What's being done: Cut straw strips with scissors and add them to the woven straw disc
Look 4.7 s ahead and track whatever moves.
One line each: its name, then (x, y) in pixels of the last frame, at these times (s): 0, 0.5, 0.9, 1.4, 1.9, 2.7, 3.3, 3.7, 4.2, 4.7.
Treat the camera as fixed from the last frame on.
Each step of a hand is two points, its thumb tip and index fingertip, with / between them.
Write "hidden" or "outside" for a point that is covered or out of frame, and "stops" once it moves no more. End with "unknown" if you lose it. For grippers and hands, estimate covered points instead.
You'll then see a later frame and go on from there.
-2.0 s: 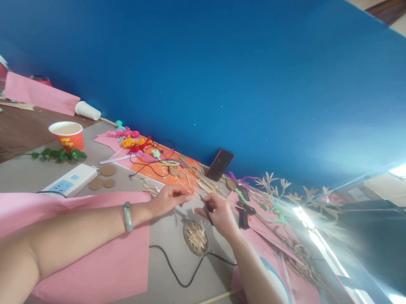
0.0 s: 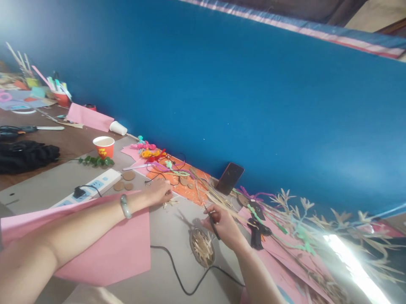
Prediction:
small black scissors: (211, 221) (210, 221) (204, 219) (201, 221) (213, 217) (210, 225) (212, 217) stops
short pale straw strip: hidden (176, 207) (181, 214) (185, 218) (182, 205) (183, 207) (188, 207) (189, 210) (192, 214) (195, 213)
left hand: (170, 194)/(170, 196) (174, 201)/(172, 204) (181, 207)/(178, 211) (184, 213)/(180, 217) (179, 208)/(178, 210) (178, 209)/(183, 212) (183, 211)/(187, 208) (187, 207)/(183, 210) (190, 210)/(186, 212) (193, 216)/(190, 207)
right hand: (201, 221)/(206, 215) (200, 219)/(204, 214) (194, 215)/(202, 209) (194, 217)/(198, 211) (204, 222)/(208, 213) (215, 236)/(209, 228) (204, 219)/(207, 212) (203, 217)/(205, 212) (199, 215)/(205, 207) (199, 211)/(205, 207)

